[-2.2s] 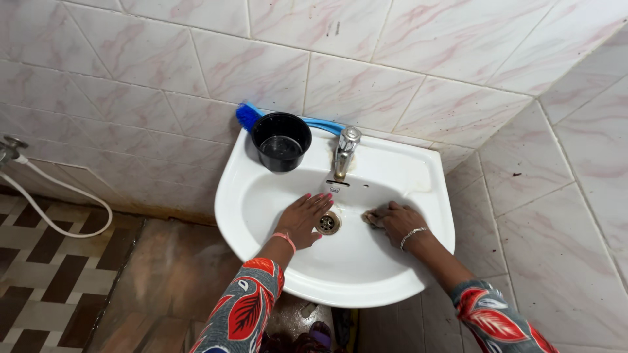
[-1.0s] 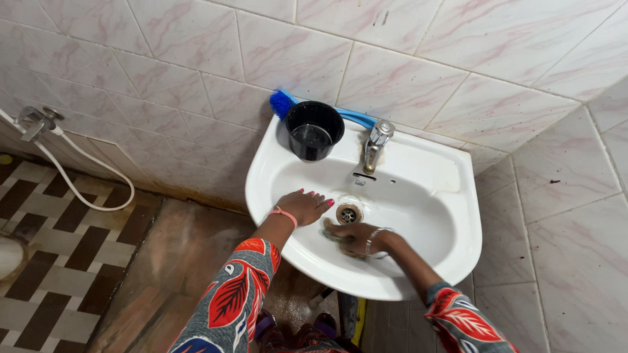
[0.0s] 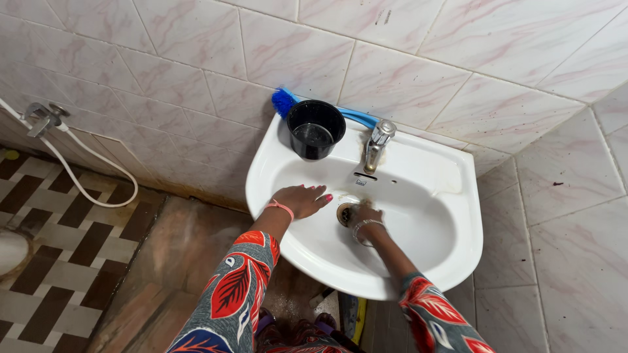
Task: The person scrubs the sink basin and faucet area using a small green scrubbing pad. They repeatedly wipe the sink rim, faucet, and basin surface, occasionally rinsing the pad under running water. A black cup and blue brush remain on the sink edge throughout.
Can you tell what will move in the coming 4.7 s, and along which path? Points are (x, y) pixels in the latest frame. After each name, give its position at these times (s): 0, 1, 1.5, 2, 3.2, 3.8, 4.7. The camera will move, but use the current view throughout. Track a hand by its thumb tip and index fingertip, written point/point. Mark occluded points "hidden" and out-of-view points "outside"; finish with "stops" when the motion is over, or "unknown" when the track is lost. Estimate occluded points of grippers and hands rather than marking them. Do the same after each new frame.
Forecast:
small green scrubbing pad: (365, 206) (308, 237) (339, 241) (414, 205) (441, 164) (446, 167) hidden
left hand: (326, 199)/(321, 188) (318, 211)/(325, 206) (332, 221)/(332, 208) (382, 224)/(389, 202) (410, 186)/(422, 142) (408, 185)/(417, 141) (403, 183)/(414, 140)
right hand: (353, 227)/(349, 212) (320, 253)/(309, 234) (342, 258)/(336, 250) (429, 215)/(424, 214) (443, 178)/(437, 161) (448, 181)/(444, 164) (408, 182)/(404, 164)

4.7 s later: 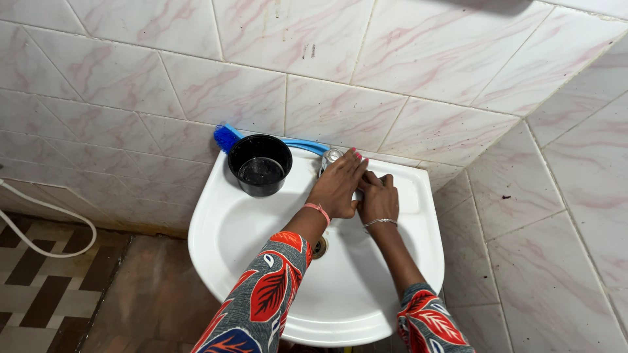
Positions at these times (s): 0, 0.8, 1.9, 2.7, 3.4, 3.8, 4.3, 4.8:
small green scrubbing pad: hidden (399, 173) (410, 174) (401, 173) (371, 168) (423, 177) (391, 194) (402, 193)
right hand: (363, 202)/(357, 184) (400, 186)/(402, 167) (406, 192)/(409, 168) (401, 191)/(401, 165) (377, 195)/(374, 165) (429, 192)/(427, 178) (402, 198)/(395, 182) (415, 193)/(410, 175)

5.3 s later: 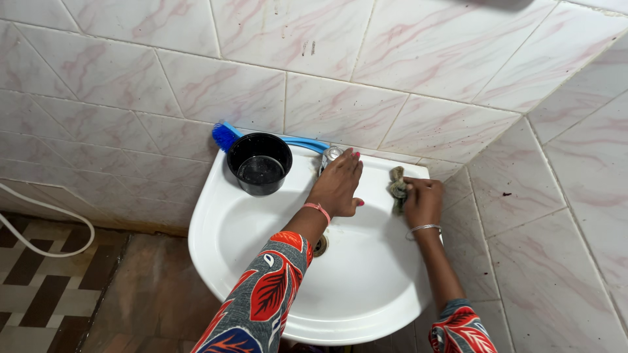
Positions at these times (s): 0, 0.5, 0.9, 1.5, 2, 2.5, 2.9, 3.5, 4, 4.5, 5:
small green scrubbing pad: (397, 188) (389, 183) (398, 179) (400, 176) (414, 170) (378, 165) (401, 183) (392, 179) (384, 176) (379, 179) (386, 182)
right hand: (408, 187)/(406, 177) (380, 207)/(387, 172) (398, 191)/(397, 173) (402, 185)/(399, 170) (413, 178)/(422, 160) (381, 179)/(377, 162) (402, 201)/(400, 195) (365, 197)/(361, 175) (380, 183)/(380, 177) (388, 192)/(376, 176) (393, 193)/(381, 178)

